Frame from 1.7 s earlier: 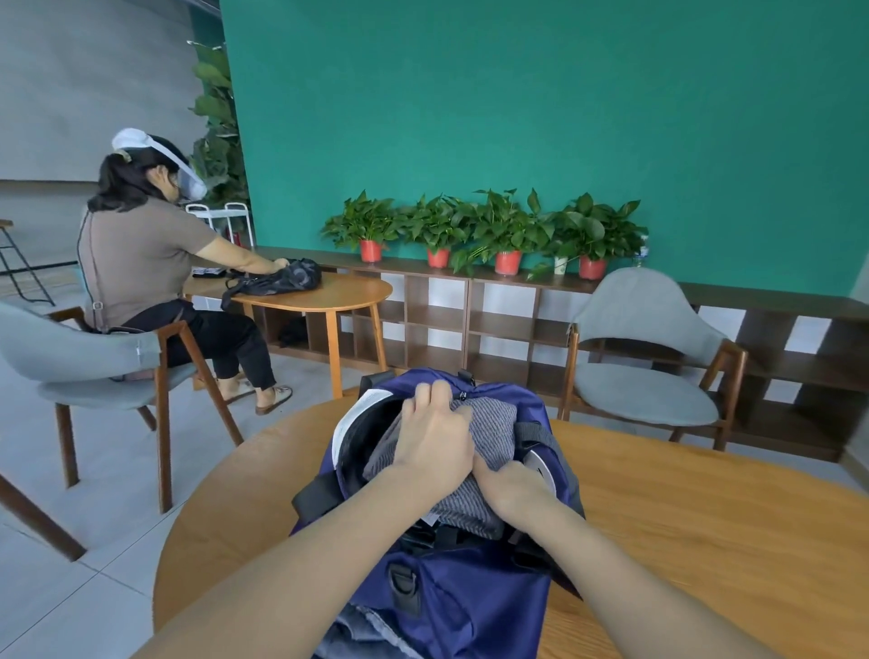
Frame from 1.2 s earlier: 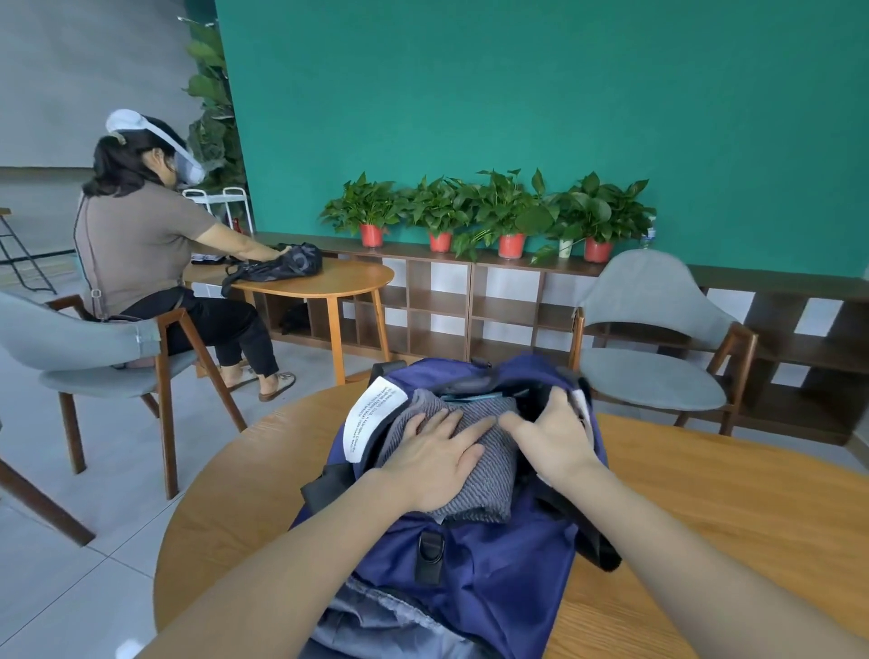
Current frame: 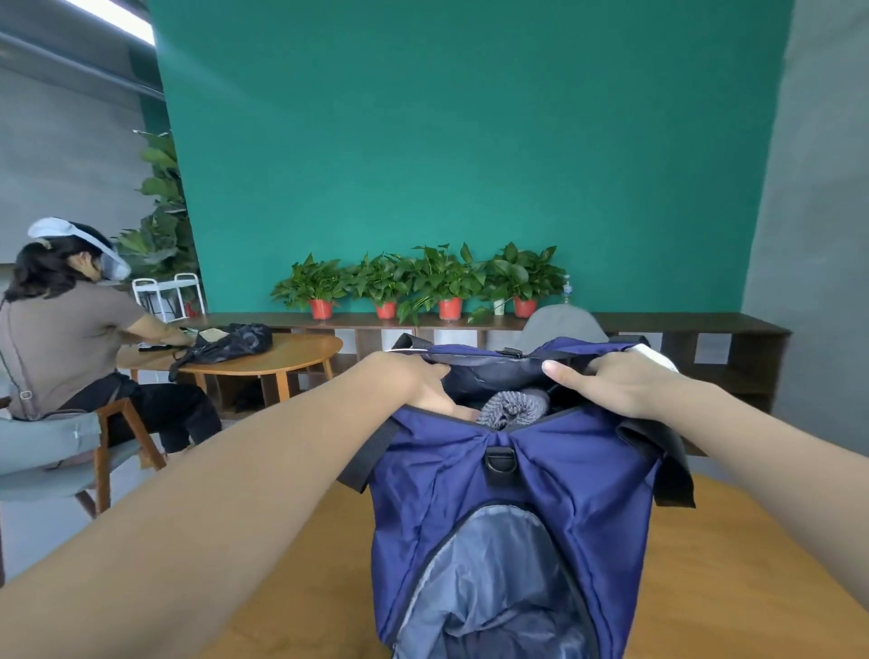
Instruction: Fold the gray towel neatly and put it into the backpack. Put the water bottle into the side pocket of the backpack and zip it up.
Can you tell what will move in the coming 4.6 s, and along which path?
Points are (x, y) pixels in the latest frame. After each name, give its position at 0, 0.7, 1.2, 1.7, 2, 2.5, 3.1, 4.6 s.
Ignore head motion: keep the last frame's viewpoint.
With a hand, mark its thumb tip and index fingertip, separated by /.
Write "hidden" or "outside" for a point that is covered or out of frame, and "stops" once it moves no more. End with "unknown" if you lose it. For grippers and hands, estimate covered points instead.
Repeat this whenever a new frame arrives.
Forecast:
navy blue backpack: (513, 482) (630, 608) (628, 625) (631, 599) (629, 607) (592, 585) stops
gray towel: (513, 408) (640, 536) (625, 543) (610, 519) (637, 534) (623, 510) stops
left hand: (487, 417)/(456, 370) (683, 535)/(644, 491) (689, 555)/(652, 509) (686, 580)/(650, 513) (690, 545)/(641, 491) outside outside outside
right hand: (546, 362)/(588, 400) (696, 526)/(742, 582) (705, 599)/(770, 626) (709, 497)/(771, 550) (750, 509)/(799, 564) outside outside outside

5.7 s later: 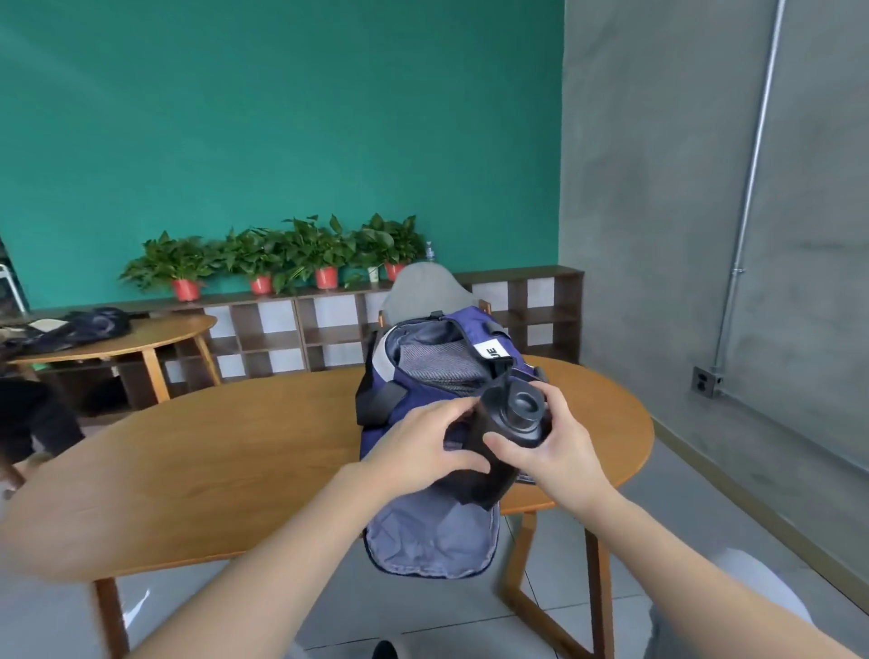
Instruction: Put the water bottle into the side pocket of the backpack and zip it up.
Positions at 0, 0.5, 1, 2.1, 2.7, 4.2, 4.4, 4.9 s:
navy blue backpack: (441, 394) (448, 381) (484, 362) (486, 343) (488, 348) (467, 346) (463, 346) (455, 346)
black water bottle: (500, 442) (507, 416) (569, 367) (503, 365) (486, 378) (469, 369) (465, 367) (453, 368)
left hand: (493, 465)/(488, 402) (469, 410)/(484, 417) (524, 379)/(534, 367) (492, 337)/(501, 332) (493, 343)/(497, 331) (461, 340)/(479, 323) (454, 340)/(473, 323) (441, 338)/(461, 319)
right hand: (489, 445)/(515, 391) (495, 430)/(521, 384) (552, 385)/(573, 343) (488, 368)/(508, 340) (488, 401)/(497, 386) (460, 388)/(477, 382) (457, 396)/(468, 380) (450, 406)/(458, 375)

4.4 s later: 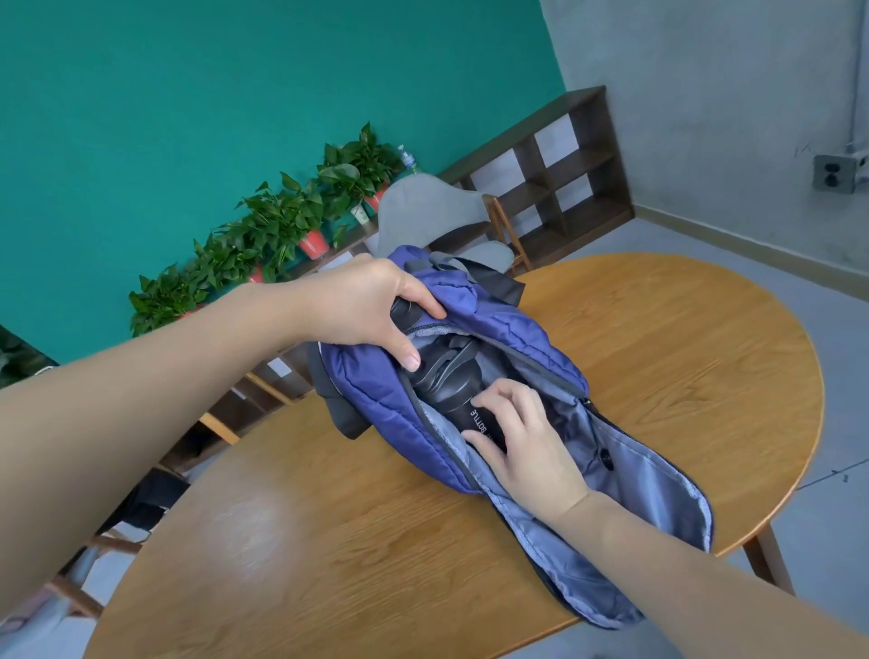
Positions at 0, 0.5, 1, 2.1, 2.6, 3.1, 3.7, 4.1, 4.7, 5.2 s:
navy blue backpack: (441, 364) (430, 367) (431, 369) (440, 362) (461, 389) (465, 394) (456, 423) (407, 408) (426, 361) (436, 363)
black water bottle: (459, 391) (443, 394) (442, 397) (468, 384) (487, 414) (486, 414) (495, 444) stops
left hand: (420, 367)/(446, 312) (399, 369)/(425, 314) (400, 377)/(426, 318) (431, 318)/(467, 271) (458, 332)/(484, 287) (446, 351)/(478, 302) (455, 403)/(473, 294) (314, 321)/(308, 258) (350, 302)/(359, 286) (364, 304)/(370, 296)
right hand: (467, 429)/(476, 397) (464, 442)/(461, 387) (452, 412)/(503, 448) (444, 411)/(461, 368) (477, 439)/(482, 367) (485, 448)/(489, 378) (515, 368)/(518, 374) (371, 291)/(372, 292) (352, 285)/(355, 289) (376, 313)/(378, 305)

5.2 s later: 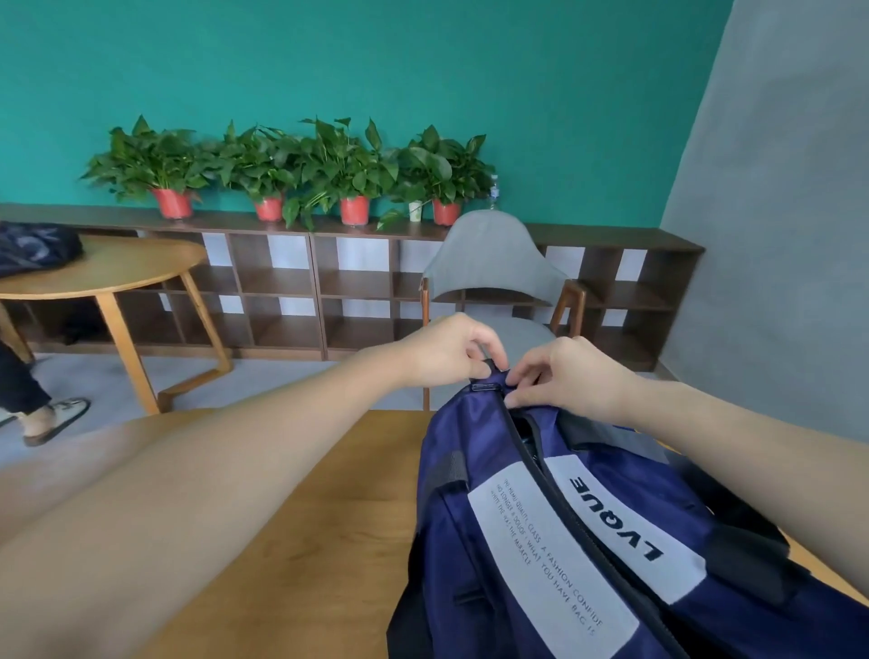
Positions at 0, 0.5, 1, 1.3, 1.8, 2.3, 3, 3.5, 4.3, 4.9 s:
navy blue backpack: (577, 543) (574, 548) (571, 538) (586, 545) (663, 608) outside outside outside outside outside
left hand: (484, 373)/(504, 371) (477, 363)/(490, 360) (500, 381)/(513, 364) (492, 376)/(505, 367) (552, 428)/(566, 417) (546, 431)/(574, 427) (692, 565)/(686, 533) (652, 536)/(638, 502) outside outside
right hand: (506, 403)/(508, 389) (485, 394)/(478, 382) (507, 351)/(510, 353) (517, 365)/(517, 372) (567, 403)/(570, 411) (681, 485)/(696, 504) (800, 561)/(798, 582) outside outside outside

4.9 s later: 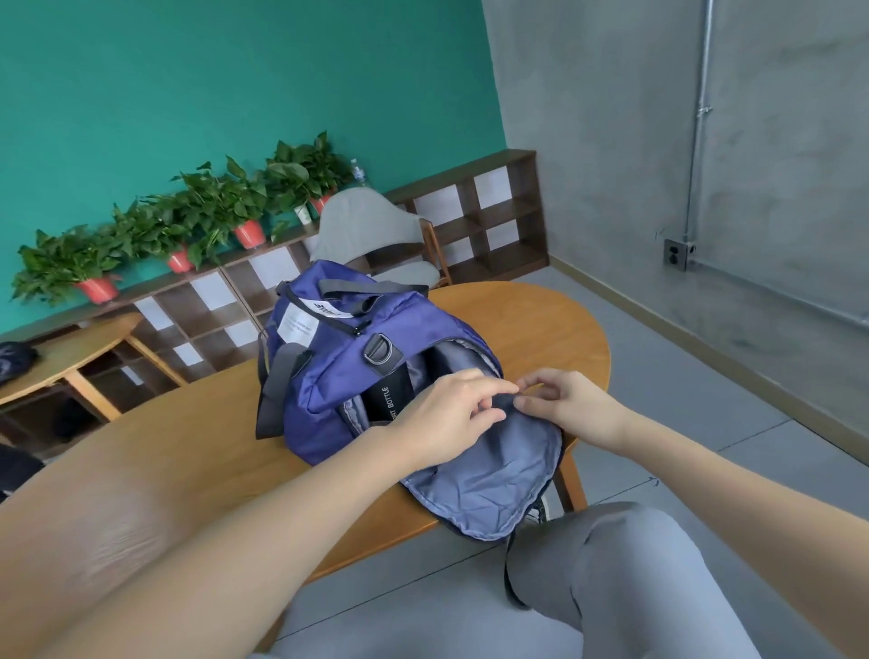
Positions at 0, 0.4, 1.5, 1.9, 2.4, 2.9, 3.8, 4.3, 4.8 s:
left hand: (500, 410)/(519, 384) (524, 421)/(530, 395) (469, 390)/(482, 359) (491, 375)/(497, 352) (492, 349)/(494, 352) (479, 349)/(476, 353) (447, 296)/(444, 303) (421, 307)/(417, 316) (405, 322)/(394, 320)
right hand: (514, 401)/(513, 394) (505, 337)/(473, 348) (497, 385)/(501, 378) (504, 371)/(504, 364) (481, 374)/(490, 358) (474, 374)/(480, 367) (474, 359)/(479, 348) (453, 328)/(452, 323) (459, 334)/(460, 330)

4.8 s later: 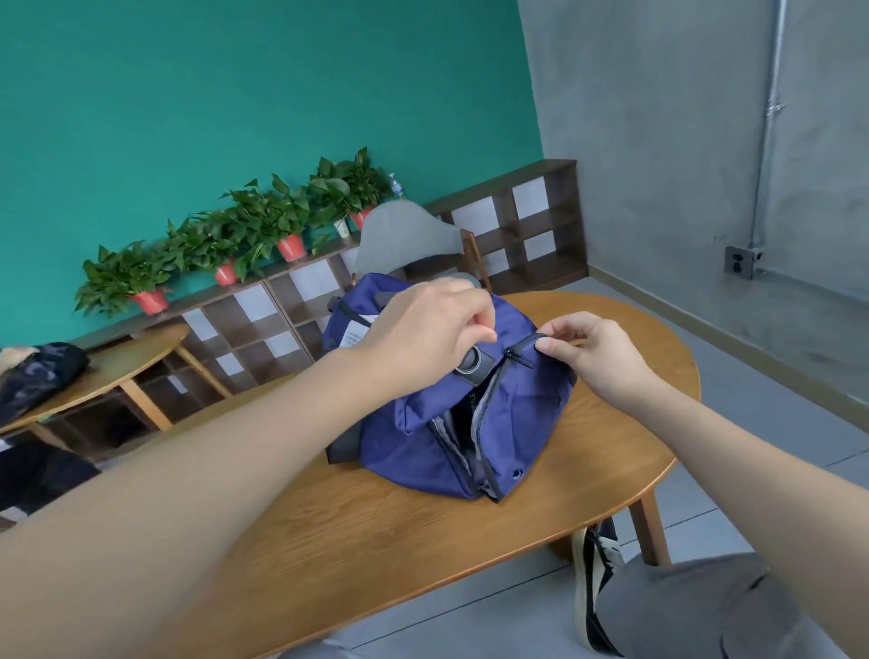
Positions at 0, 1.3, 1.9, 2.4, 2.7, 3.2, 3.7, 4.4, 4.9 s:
navy blue backpack: (448, 387) (448, 381) (460, 382) (454, 380) (452, 382) (438, 388) (441, 388) (434, 382) (429, 385)
left hand: (493, 330)/(479, 328) (482, 315)/(487, 299) (535, 344)/(533, 337) (509, 351)/(505, 344) (480, 371)/(480, 369) (449, 387)/(454, 389) (477, 357)/(482, 361) (459, 400)/(460, 395) (431, 411)/(432, 404)
right hand: (537, 344)/(540, 340) (518, 337)/(514, 344) (530, 334)/(538, 333) (512, 346)/(514, 342) (523, 336)/(524, 337) (512, 340)/(514, 343) (518, 336)/(520, 337) (511, 374)/(510, 369) (454, 393)/(449, 395)

